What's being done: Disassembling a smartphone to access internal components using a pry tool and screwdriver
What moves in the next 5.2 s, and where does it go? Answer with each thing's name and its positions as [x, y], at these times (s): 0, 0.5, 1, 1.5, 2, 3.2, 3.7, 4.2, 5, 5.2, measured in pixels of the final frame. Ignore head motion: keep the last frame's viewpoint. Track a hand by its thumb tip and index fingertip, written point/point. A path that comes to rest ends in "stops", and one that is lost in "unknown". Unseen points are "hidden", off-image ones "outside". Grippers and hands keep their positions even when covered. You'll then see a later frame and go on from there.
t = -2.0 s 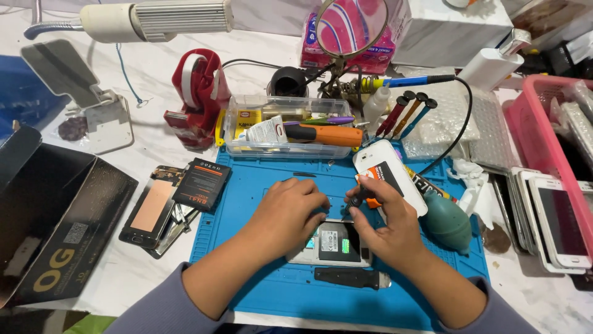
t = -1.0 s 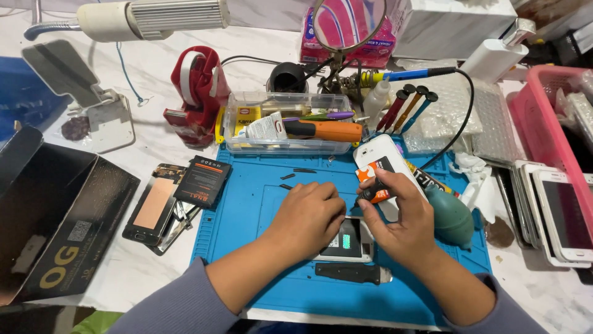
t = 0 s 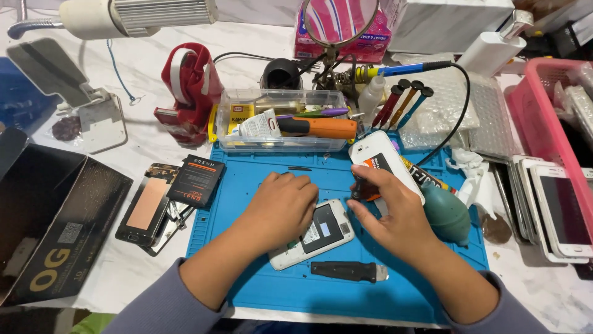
black precision screwdriver: [359, 190] [351, 194] [353, 194] [336, 195] [335, 197] [329, 205] [329, 201] [330, 200] [350, 195] [349, 197]
left hand: [311, 202]/[311, 201] [311, 205]/[308, 202] [310, 203]/[311, 198] [310, 212]/[308, 211] [308, 211]/[308, 210] [308, 212]/[307, 211] [308, 213]/[307, 210] [312, 214]/[314, 209] [311, 209]/[313, 208] [311, 209]/[310, 208]
right hand: [353, 204]/[355, 165] [349, 210]/[350, 169] [347, 205]/[358, 171] [331, 204]/[343, 174] [329, 207]/[341, 176] [321, 214]/[333, 188] [326, 209]/[332, 183] [326, 210]/[333, 182] [348, 207]/[355, 171] [348, 208]/[352, 172]

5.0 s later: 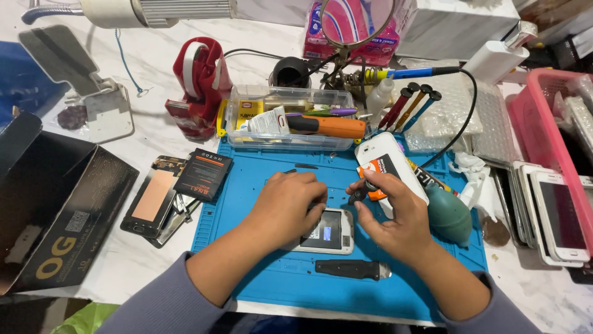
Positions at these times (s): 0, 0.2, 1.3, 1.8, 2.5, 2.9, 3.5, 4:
right hand: [357, 205]/[366, 169] [356, 206]/[364, 170] [350, 206]/[357, 178] [352, 212]/[354, 183] [351, 211]/[350, 184] [352, 208]/[356, 176] stops

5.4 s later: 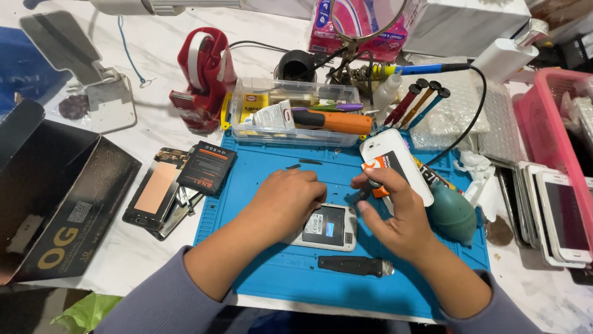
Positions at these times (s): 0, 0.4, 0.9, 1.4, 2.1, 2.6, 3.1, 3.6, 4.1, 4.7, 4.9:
white smartphone with back removed: [313, 226] [313, 226] [314, 226] [314, 227] [314, 227] [322, 231] [333, 233] [345, 238] [323, 227] [317, 226] [317, 226]
black precision screwdriver: [364, 190] [366, 190] [364, 191] [367, 188] [369, 187] [379, 183] [411, 181] [424, 199] [406, 190] [380, 192] [377, 193]
left hand: [315, 203]/[317, 202] [315, 205]/[318, 203] [315, 205]/[318, 203] [315, 203]/[318, 203] [318, 208]/[318, 202] [335, 209]/[338, 202] [342, 206]/[350, 207] [360, 211]/[353, 209] [335, 215]/[328, 211] [291, 195]/[293, 173] [297, 198]/[299, 178]
right hand: [362, 204]/[367, 169] [360, 199]/[371, 169] [357, 204]/[371, 164] [362, 202]/[374, 161] [364, 203]/[376, 162] [369, 199]/[390, 161] [394, 195]/[430, 158] [403, 211]/[438, 184] [391, 204]/[422, 173] [370, 206]/[392, 170] [365, 205]/[389, 171]

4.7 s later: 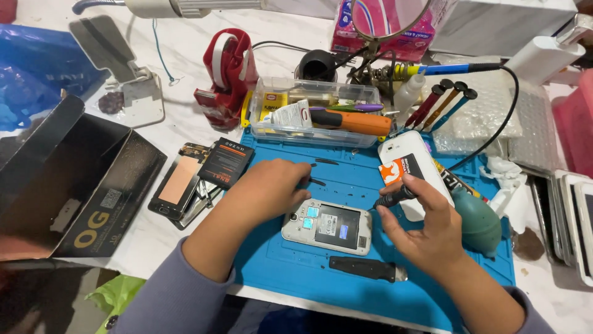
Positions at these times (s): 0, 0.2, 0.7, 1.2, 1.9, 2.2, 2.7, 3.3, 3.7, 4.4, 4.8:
black precision screwdriver: [394, 197] [390, 197] [373, 205] [352, 227] [345, 236] [336, 243] [344, 240] [343, 242] [342, 235] stops
left hand: [304, 195]/[308, 173] [310, 198]/[313, 178] [309, 200]/[295, 194] [324, 210]/[318, 196] [328, 225]/[322, 206] [329, 225]/[326, 204] [328, 224]/[328, 205] [325, 220]/[326, 205] [326, 222]/[326, 205] stops
right hand: [383, 210]/[407, 174] [377, 209]/[403, 175] [364, 221]/[384, 191] [346, 244]/[360, 207] [332, 249]/[345, 223] [337, 251]/[335, 234] [338, 248]/[341, 230] [333, 254]/[337, 227] [337, 243]/[339, 220] [349, 244]/[341, 214] [335, 244]/[344, 217]

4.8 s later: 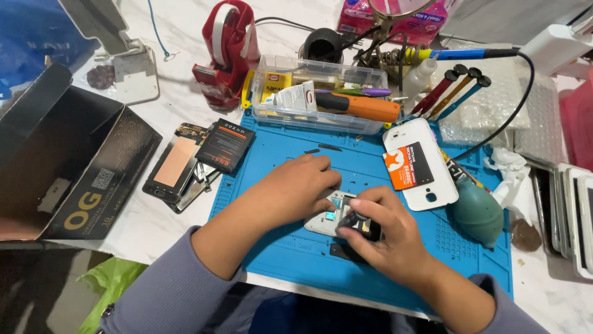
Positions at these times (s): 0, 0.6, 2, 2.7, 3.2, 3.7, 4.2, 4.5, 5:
white smartphone with back removed: [341, 215] [342, 215] [349, 217] [357, 219] stops
black precision screwdriver: [350, 220] [352, 215] [386, 193] [396, 178] [398, 178] [397, 178] [396, 179] [396, 179] [381, 180]
left hand: [332, 211]/[330, 192] [329, 209]/[327, 193] [334, 228]/[336, 218] [339, 228]/[337, 226] [336, 223]/[339, 223] [337, 226]/[339, 227] [333, 223]/[341, 224] [335, 224]/[339, 225] [335, 240]/[340, 221]
right hand: [342, 231]/[354, 203] [343, 229]/[354, 199] [374, 210]/[401, 173] [381, 191]/[416, 152] [380, 192]/[416, 152] [379, 193]/[413, 153] [377, 193]/[410, 153] [380, 192]/[411, 156] [363, 193]/[391, 163]

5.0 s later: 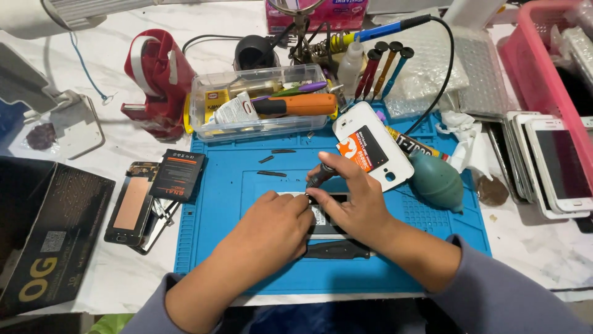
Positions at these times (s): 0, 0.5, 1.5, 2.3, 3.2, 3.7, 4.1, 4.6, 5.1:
white smartphone with back removed: [322, 215] [320, 216] [319, 217] [318, 216] [300, 217] stops
black precision screwdriver: [321, 175] [320, 176] [321, 176] [320, 177] [332, 169] [335, 164] [335, 169] [332, 172] [317, 178]
left hand: [302, 243]/[302, 222] [298, 225]/[302, 219] [293, 220]/[298, 227] [293, 232]/[299, 218] unknown
right hand: [310, 192]/[324, 157] [310, 193]/[321, 157] [311, 190]/[321, 154] [312, 190]/[322, 154] [322, 184]/[343, 147] [327, 179]/[347, 143] [329, 183]/[348, 147] [320, 189]/[345, 145] [311, 193]/[326, 155]

